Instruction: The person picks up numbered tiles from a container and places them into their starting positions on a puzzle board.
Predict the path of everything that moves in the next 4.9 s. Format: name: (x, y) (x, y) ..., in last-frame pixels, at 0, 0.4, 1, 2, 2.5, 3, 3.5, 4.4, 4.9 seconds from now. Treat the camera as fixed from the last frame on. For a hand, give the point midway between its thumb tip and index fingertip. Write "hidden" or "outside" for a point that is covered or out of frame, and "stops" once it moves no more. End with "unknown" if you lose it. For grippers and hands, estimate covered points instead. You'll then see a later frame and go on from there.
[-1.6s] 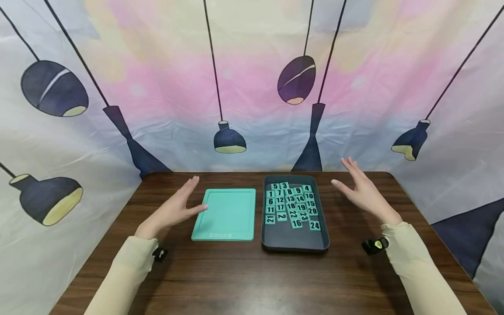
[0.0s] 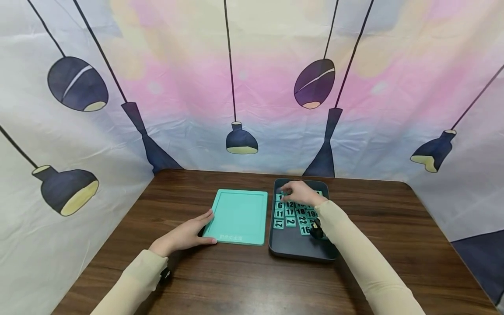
teal square puzzle board: (237, 217) (237, 217) (237, 217) (236, 218) (232, 228) (237, 232) (237, 232) (247, 234) (257, 234)
dark gray tray: (302, 220) (302, 220) (302, 220) (302, 220) (302, 220) (312, 221) (311, 221) (324, 225) (325, 225)
teal tile number 1: (280, 198) (280, 198) (279, 198) (294, 191) (308, 199) (322, 200) (332, 187) (331, 191) (333, 193)
right hand: (274, 196) (274, 196) (272, 199) (288, 192) (302, 200) (315, 201) (326, 189) stops

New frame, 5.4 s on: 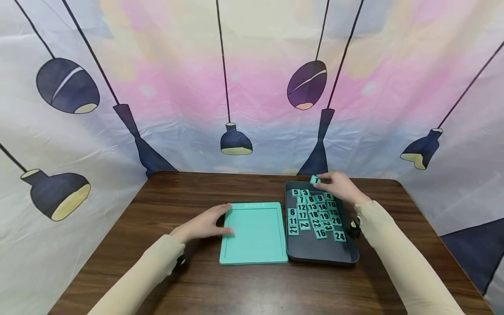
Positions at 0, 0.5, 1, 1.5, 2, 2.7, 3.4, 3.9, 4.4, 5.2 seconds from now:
teal square puzzle board: (254, 233) (254, 232) (254, 232) (253, 232) (252, 222) (258, 212) stops
teal tile number 1: (315, 180) (258, 183) (240, 207) (236, 212) (237, 203) (241, 194) stops
left hand: (226, 219) (222, 235) (223, 235) (223, 235) (226, 225) (229, 216) stops
right hand: (309, 181) (251, 184) (232, 208) (229, 214) (230, 204) (254, 185) (304, 202) (302, 220) (299, 224) (296, 225)

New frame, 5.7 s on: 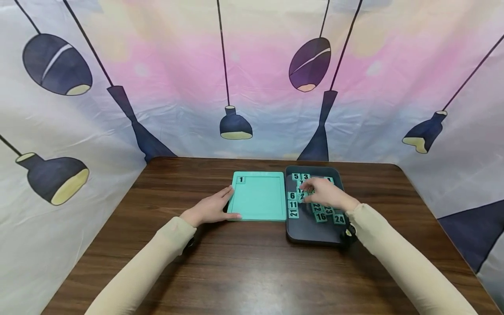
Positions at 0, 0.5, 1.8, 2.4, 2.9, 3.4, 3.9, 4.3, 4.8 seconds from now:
teal tile number 2: (302, 195) (260, 176) (250, 180) stops
right hand: (294, 195) (253, 175) (247, 176) (295, 164) (303, 176) (301, 179) (300, 180) (297, 179) (295, 170)

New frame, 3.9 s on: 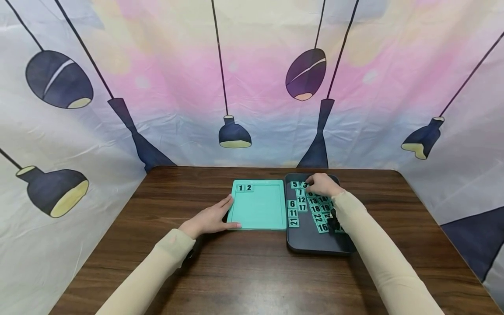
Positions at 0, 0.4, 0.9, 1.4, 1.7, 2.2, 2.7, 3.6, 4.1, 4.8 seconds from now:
teal tile number 3: (304, 186) (303, 186) (301, 177) (270, 175) (262, 179) (256, 188) stops
right hand: (299, 186) (297, 186) (294, 177) (264, 176) (255, 181) (249, 188) (251, 186) (316, 174) (321, 186) (321, 187)

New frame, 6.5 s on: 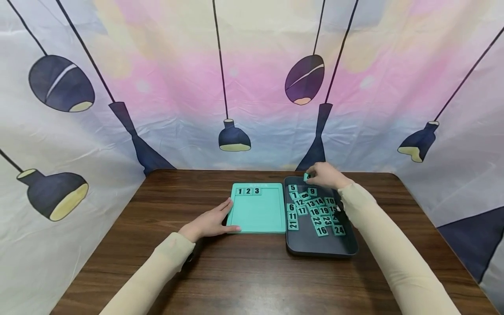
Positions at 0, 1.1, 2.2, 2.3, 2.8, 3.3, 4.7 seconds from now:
teal tile number 4: (306, 177) (263, 189) stops
right hand: (299, 178) (258, 194) (263, 176) (268, 172) (286, 175) (289, 185) (285, 194)

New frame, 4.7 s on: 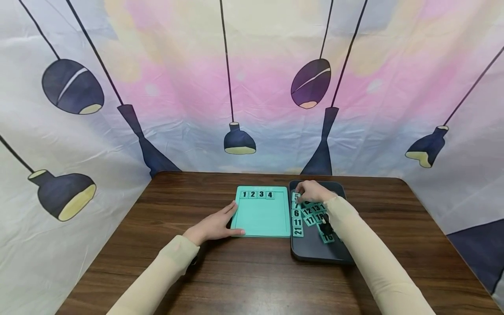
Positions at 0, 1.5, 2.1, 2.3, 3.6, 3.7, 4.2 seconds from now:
teal tile number 5: (296, 197) (278, 193) stops
right hand: (290, 197) (272, 188) (271, 195) (269, 196) (291, 199) (290, 205) (291, 215)

